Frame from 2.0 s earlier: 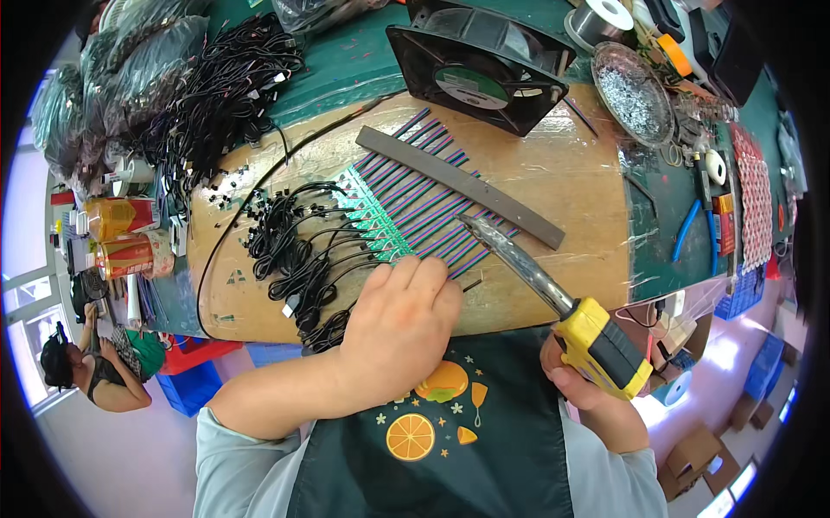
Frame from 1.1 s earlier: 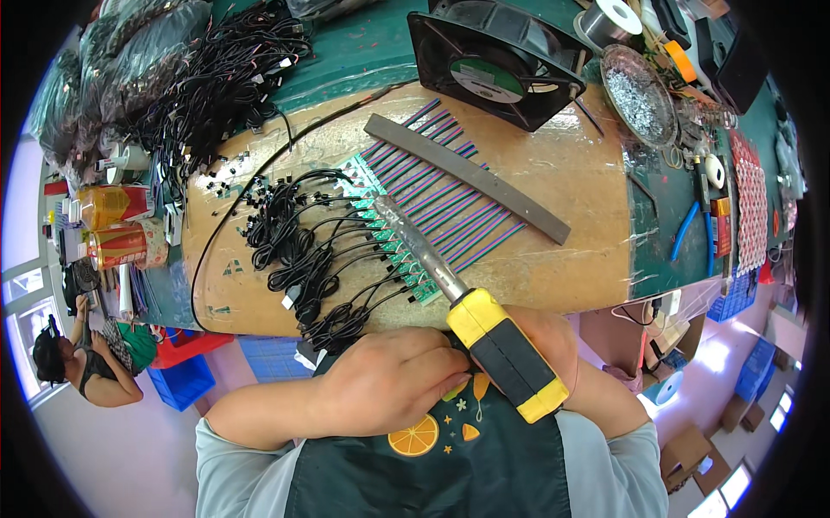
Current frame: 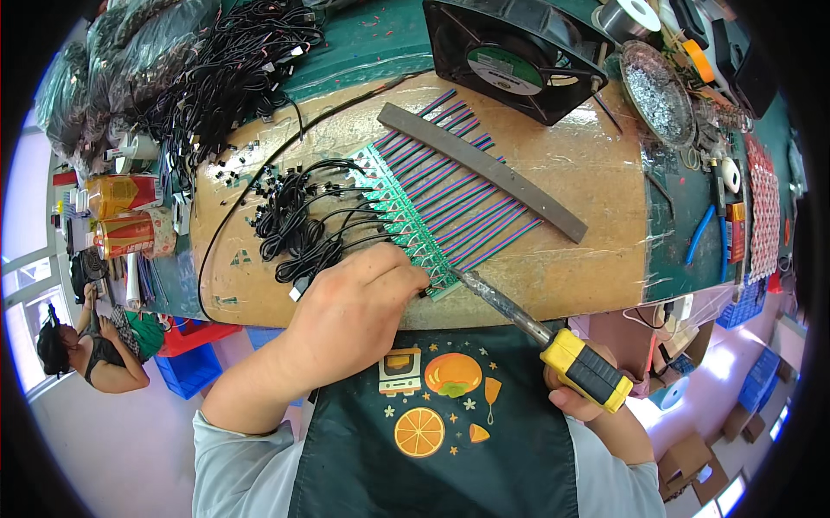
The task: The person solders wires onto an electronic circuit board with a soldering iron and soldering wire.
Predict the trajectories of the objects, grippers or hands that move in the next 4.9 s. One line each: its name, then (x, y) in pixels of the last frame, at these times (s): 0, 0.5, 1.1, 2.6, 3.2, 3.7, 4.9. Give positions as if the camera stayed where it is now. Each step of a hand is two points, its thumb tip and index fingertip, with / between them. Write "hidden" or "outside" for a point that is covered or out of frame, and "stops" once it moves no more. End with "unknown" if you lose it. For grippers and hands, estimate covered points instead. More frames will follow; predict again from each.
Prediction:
yellow soldering gun: (577, 366) (572, 363) (581, 364) (580, 366) (713, 304) (698, 159) (694, 163)
green circuit board with ribbon wires and black cables: (406, 220) (406, 220) (406, 220) (406, 220) (406, 220) (404, 223) (288, 341)
long dark metal bar: (486, 166) (486, 166) (486, 166) (486, 166) (486, 166) (486, 166) (485, 141)
left hand: (408, 291)/(420, 282) (406, 285)/(419, 277) (407, 284)/(420, 276) (416, 304)/(420, 299) (414, 298)/(416, 296) (379, 232)/(363, 205) (228, 306)/(220, 289)
right hand: (539, 393)/(558, 382) (540, 391)/(546, 363) (546, 393)/(553, 380) (544, 396)/(552, 385) (702, 337)/(670, 279) (696, 166)/(675, 180) (546, 198)/(558, 171)

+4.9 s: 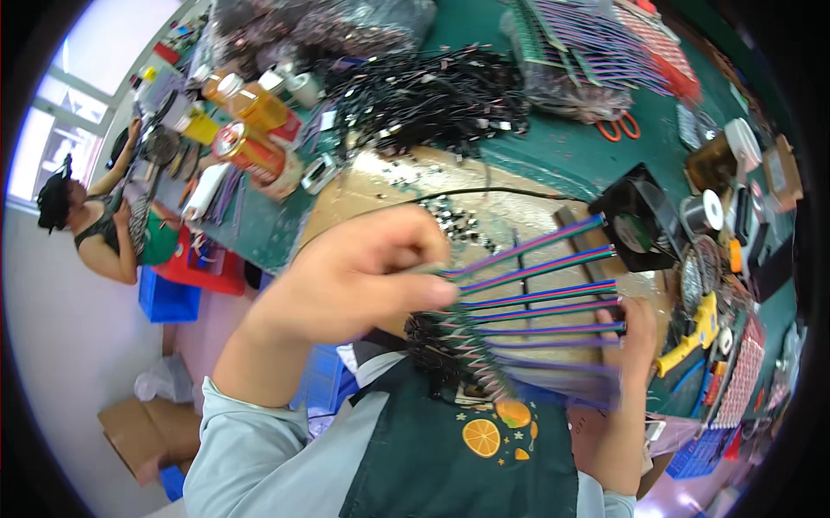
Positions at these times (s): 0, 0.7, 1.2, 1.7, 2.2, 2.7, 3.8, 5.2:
green circuit board with ribbon wires and black cables: (467, 339) (249, 320) (286, 343) (286, 343) (286, 343) (286, 343) (286, 343) hidden
long dark metal bar: (590, 263) (593, 266) (599, 262) (589, 268) (585, 269) (586, 269) (584, 268) (564, 261)
green circuit board with ribbon wires: hidden hidden hidden hidden (516, 13) outside (488, 144) (515, 276)
left hand: (444, 294)/(428, 276) (224, 327)/(235, 328) (219, 342)/(224, 345) (383, 55)/(385, 44) (532, 10)/(510, 24) outside/(499, 6) (494, 153)/(487, 143) (510, 334)/(532, 266)
right hand: (603, 315)/(618, 300) (609, 309)/(623, 295) (613, 305)/(626, 291) (596, 315)/(615, 302) (589, 315)/(607, 302) (591, 314)/(607, 300) (591, 313)/(609, 299) (567, 310)/(584, 301)

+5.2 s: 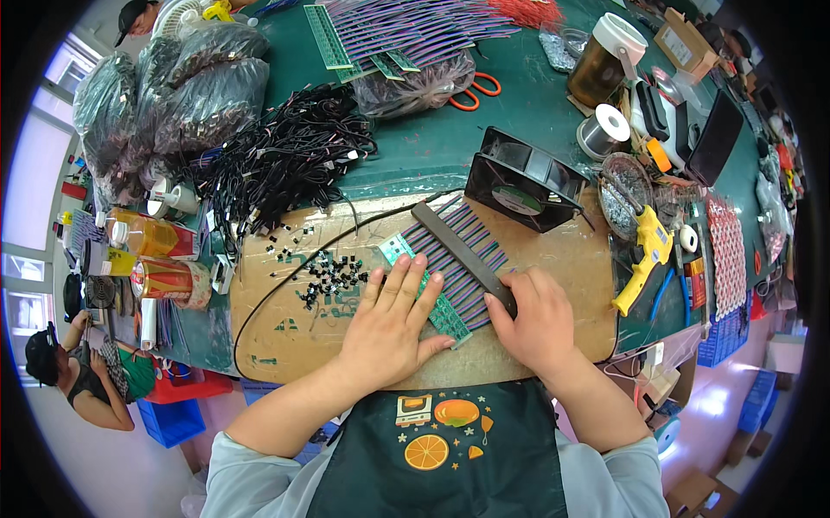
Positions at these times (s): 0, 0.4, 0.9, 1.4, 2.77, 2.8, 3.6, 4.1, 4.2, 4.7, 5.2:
yellow soldering gun: (652, 240) (652, 240) (652, 240) (652, 240) (652, 240) (652, 240) (653, 241) (706, 283) (711, 293) (593, 326) (556, 302)
long dark metal bar: (466, 256) (473, 251) (481, 246) (486, 251) stops
right hand: (493, 299)/(505, 284) (497, 292)/(511, 279) (512, 288)/(525, 272) (548, 261)/(573, 227) (553, 288)/(570, 255) (556, 297)/(571, 264) (630, 283)/(636, 288) (671, 310)/(675, 292) (681, 321)/(683, 298) (562, 375)/(557, 351) (527, 360)/(530, 279)

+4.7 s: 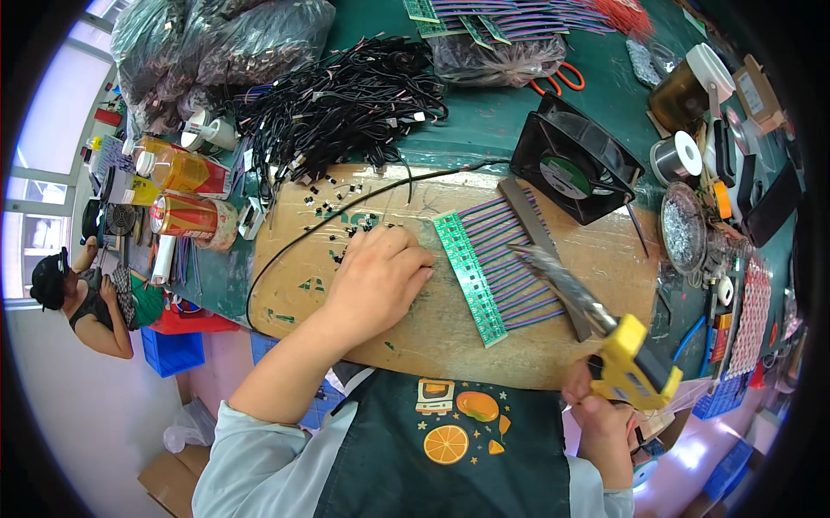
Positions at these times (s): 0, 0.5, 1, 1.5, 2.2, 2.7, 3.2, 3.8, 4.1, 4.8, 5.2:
yellow soldering gun: (633, 361) (605, 326) (600, 314) (575, 292) (524, 202) (609, 294) (582, 322) (526, 307) (531, 304) (537, 290) (549, 319)
left hand: (425, 273)/(427, 261) (457, 312)/(482, 296) (449, 341)/(472, 302) (446, 362)/(470, 298) (451, 362)/(471, 301) (410, 281)/(411, 268) (416, 281)/(415, 273) (463, 362)/(483, 353) (472, 359)/(478, 346) (460, 332)/(466, 324) (415, 240)/(411, 234)
right hand: (586, 399)/(585, 372) (557, 375)/(578, 292) (557, 371)/(578, 280) (531, 353)/(534, 261) (493, 264)/(497, 189) (566, 352)/(562, 285) (538, 379)/(539, 328) (484, 357)/(506, 308) (488, 354)/(501, 312) (495, 346)/(504, 324) (503, 387)/(509, 340)

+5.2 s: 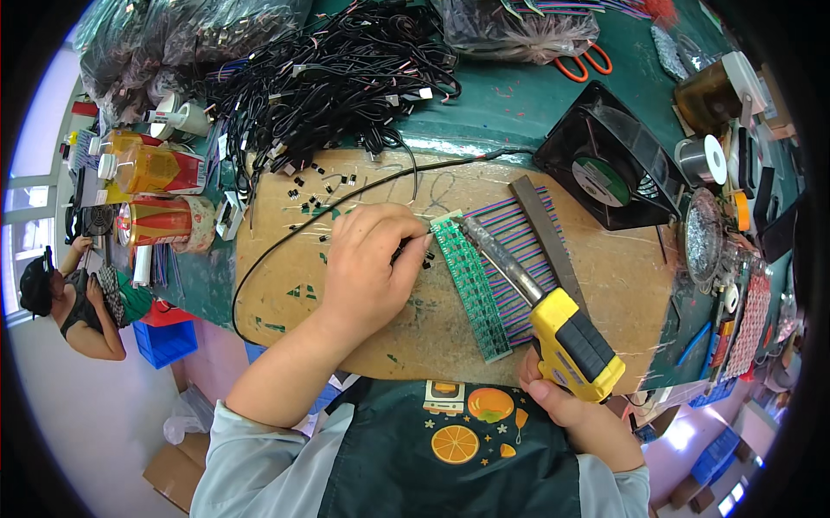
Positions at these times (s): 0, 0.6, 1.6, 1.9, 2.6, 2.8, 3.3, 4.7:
yellow soldering gun: (571, 339) (565, 327) (563, 324) (563, 324) (578, 334) (583, 340) (569, 332) (708, 398)
right hand: (513, 396)/(518, 343) (518, 372)/(526, 332) (519, 370)/(525, 330) (520, 367)/(528, 331) (525, 380)/(533, 328) (530, 389)/(535, 330) (523, 380)/(528, 327) (669, 386)/(692, 359)

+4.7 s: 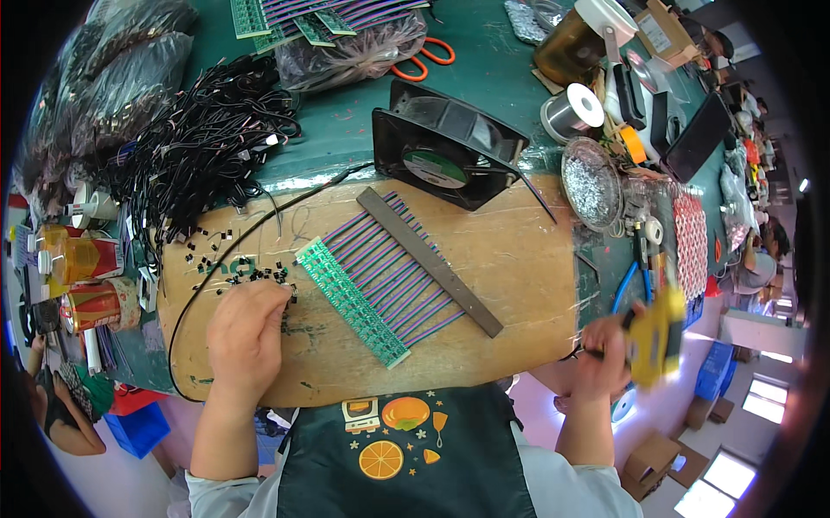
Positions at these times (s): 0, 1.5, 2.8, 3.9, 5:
yellow soldering gun: (656, 334) (456, 325) (465, 322) (468, 326) (486, 328)
left hand: (281, 303)/(282, 296) (369, 368)/(374, 359) (306, 277)/(302, 272) (308, 278)/(302, 271) (311, 308)/(308, 302)
right hand: (603, 337)/(623, 303) (416, 381)/(414, 366) (433, 372)/(433, 339) (437, 380)/(434, 335) (446, 383)/(439, 331)

